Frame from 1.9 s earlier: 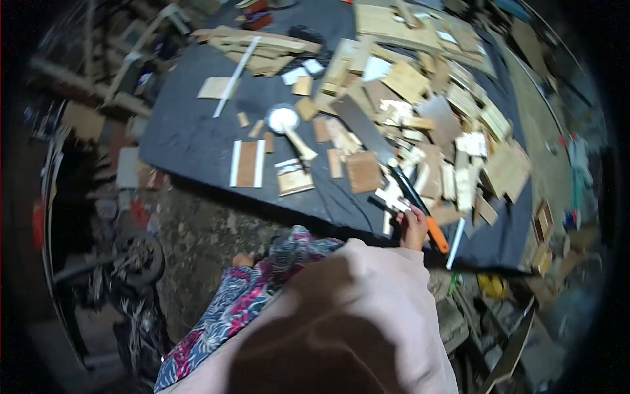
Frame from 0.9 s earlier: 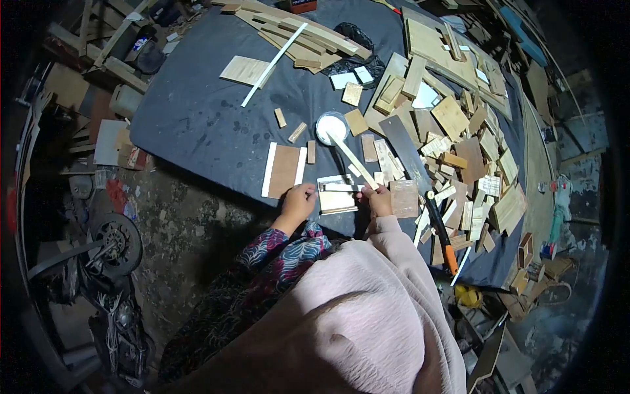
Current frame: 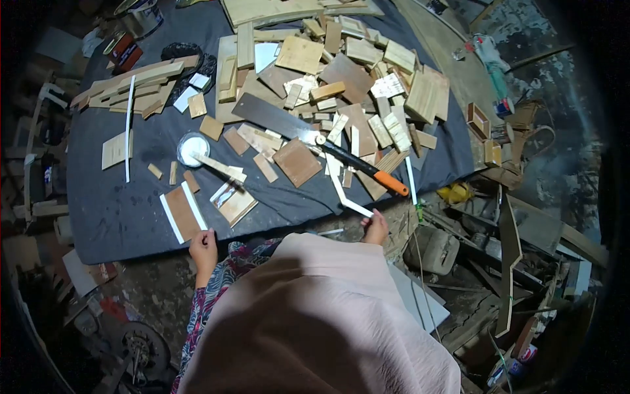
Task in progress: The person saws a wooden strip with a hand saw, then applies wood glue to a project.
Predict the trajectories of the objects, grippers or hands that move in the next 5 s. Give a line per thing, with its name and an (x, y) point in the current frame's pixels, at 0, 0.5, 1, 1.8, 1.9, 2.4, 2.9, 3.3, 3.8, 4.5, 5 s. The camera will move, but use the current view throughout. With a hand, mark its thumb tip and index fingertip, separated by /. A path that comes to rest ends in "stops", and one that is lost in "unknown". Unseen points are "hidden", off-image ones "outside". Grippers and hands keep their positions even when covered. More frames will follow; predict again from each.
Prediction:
short white wooden strip: (357, 208) (340, 190) (358, 182) (320, 188) (301, 187) (231, 189) stops
left hand: (210, 230)/(210, 237) (214, 233)/(213, 241) (211, 237)/(210, 242) (203, 239)/(204, 242) (205, 236)/(205, 237) (213, 211)/(205, 204) stops
right hand: (372, 213)/(372, 207) (344, 202)/(347, 197) (358, 197)/(356, 193) (334, 194)/(331, 189) (317, 190)/(315, 186) (245, 176)/(245, 174) (237, 179)/(238, 178) (243, 180)/(244, 178) (243, 178)/(244, 177) (245, 183)/(247, 178) (248, 180)/(249, 177)

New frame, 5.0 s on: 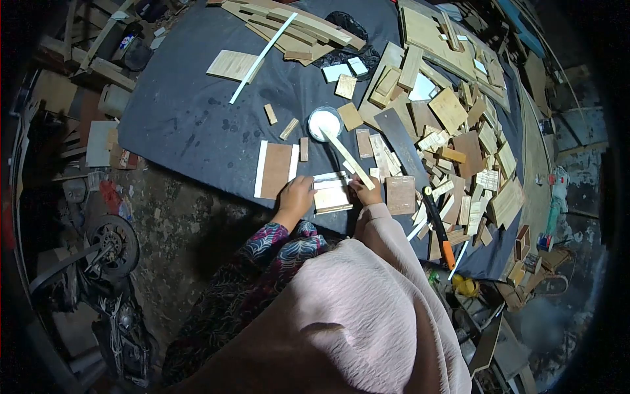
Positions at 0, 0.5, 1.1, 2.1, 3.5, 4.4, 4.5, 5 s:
short white wooden strip: (331, 183) (336, 184) (366, 167) stops
left hand: (314, 191)/(312, 181) (315, 190)/(313, 183) (315, 186)/(313, 180) (312, 178)/(311, 174) (313, 206)/(317, 203) (344, 184)/(339, 179) stops
right hand: (351, 182)/(353, 180) (358, 183)/(359, 180) (386, 174)/(387, 172) (347, 174)/(348, 169) (361, 202)/(359, 193) (360, 219)/(364, 212) (358, 220)/(361, 214) (356, 217)/(359, 213)

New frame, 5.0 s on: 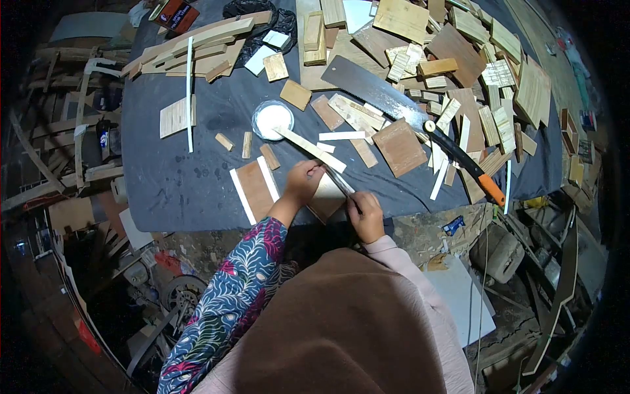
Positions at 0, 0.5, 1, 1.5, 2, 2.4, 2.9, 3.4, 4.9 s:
short white wooden strip: (342, 135) (342, 135) (342, 135) (342, 135) (342, 135) (348, 154) (344, 148) (369, 175) (339, 180)
right hand: (353, 202)/(353, 197) (353, 201)/(354, 196) (354, 200)/(355, 195) (364, 202)/(360, 192) (371, 169)/(376, 161) (366, 169)/(373, 165) (358, 163)/(359, 155) (385, 194)/(385, 185) (359, 196)/(359, 192)

